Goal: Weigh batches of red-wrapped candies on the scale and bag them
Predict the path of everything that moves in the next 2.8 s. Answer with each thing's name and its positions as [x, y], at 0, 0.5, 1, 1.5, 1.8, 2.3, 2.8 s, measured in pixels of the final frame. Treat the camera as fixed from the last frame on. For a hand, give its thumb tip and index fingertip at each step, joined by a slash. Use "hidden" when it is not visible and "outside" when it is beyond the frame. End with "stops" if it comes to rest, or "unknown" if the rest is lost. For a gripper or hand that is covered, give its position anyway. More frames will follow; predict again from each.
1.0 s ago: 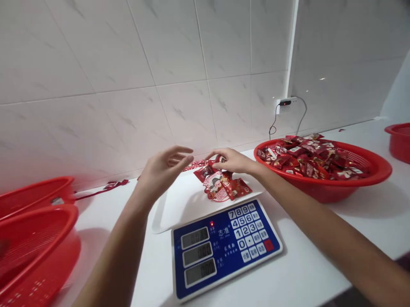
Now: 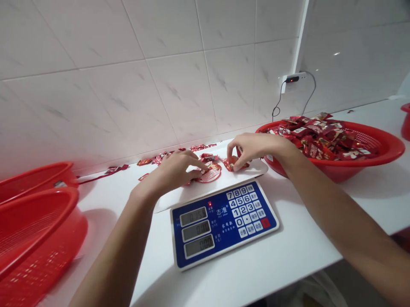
black and red candy: [190, 180] [184, 180] [184, 180] [184, 180] [184, 180] [157, 134] [155, 121]
small red and white candy: [235, 133] [236, 142] [237, 131] [235, 132] [235, 133] stops
left hand: [200, 170]/[207, 170] [183, 152]/[183, 148] [183, 151]/[184, 148] [185, 156]/[185, 153] [188, 167]/[186, 157] [162, 148]/[150, 129] [172, 135]/[158, 119]
right hand: [234, 171]/[230, 164] [226, 159]/[221, 149] [222, 143]/[218, 131] [221, 144]/[217, 133] [221, 143]/[217, 134] [218, 143]/[214, 131] [206, 141]/[209, 134]

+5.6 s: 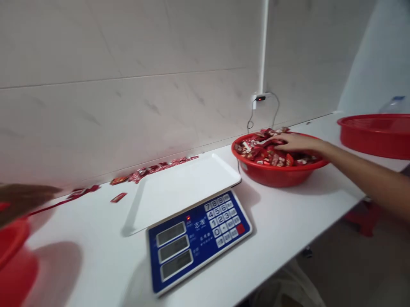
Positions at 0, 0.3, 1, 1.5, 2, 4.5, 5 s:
bunch of red and gold candies: hidden hidden [274, 113] [187, 178] [189, 182] stops
dark red candy packets: hidden hidden hidden hidden [205, 151] [185, 146] [196, 138]
right hand: [273, 148]/[267, 143] [267, 151]/[267, 140] [268, 126]/[270, 121] [196, 185]/[189, 174] [182, 144]/[180, 140] [160, 129]/[147, 139] [241, 114]/[240, 97]

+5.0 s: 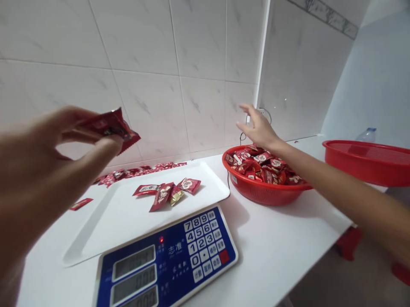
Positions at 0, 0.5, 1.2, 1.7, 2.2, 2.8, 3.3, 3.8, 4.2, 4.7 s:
dark red candy packets: [182, 142] [196, 134] hidden hidden hidden hidden hidden hidden hidden hidden
large red packet with gold ends: hidden hidden [249, 123] [233, 100] [265, 102] [253, 97] [248, 94] [214, 107] [189, 155] [169, 169]
orange-red wrapped candy: hidden hidden [218, 141] [172, 182] [172, 182] [172, 182] [172, 182] [172, 182] [172, 182] hidden
right hand: [235, 124]/[236, 107] [260, 159]/[255, 153] [228, 132]/[230, 126] [203, 98]/[207, 102] [273, 71]/[252, 89] [226, 76]/[225, 77] [215, 79]/[213, 80] [191, 126]/[191, 129] [186, 177]/[185, 173] [172, 191]/[174, 191]

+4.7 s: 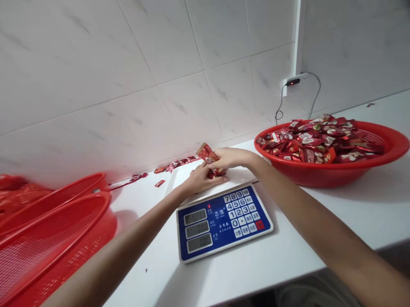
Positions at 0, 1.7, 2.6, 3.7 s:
bunch of red and gold candies: [215, 173] [27, 272] hidden hidden
large red packet with gold ends: [207, 153] [214, 163] [210, 171] [210, 171]
left hand: [227, 176]/[224, 169] [74, 197]/[80, 193] [178, 144]/[178, 146] [205, 151]/[205, 147]
right hand: [212, 170]/[213, 170] [217, 173]/[214, 164] [279, 155]/[268, 137] [189, 140]/[191, 143]

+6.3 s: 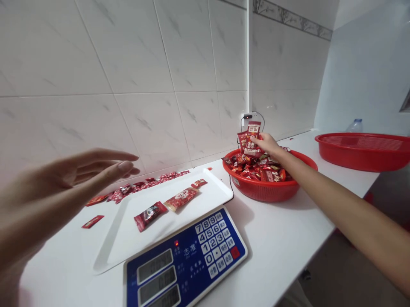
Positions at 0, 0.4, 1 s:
bunch of dark red snack packets: [250, 141] [196, 163] [159, 180]
right hand: [250, 138]/[248, 140] [194, 160]/[192, 160] [167, 178]/[152, 179]

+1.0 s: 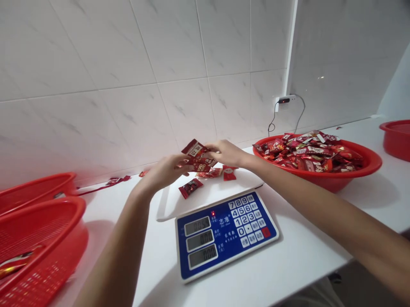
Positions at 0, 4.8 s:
right hand: [204, 155]/[191, 155] [218, 169]/[219, 170]

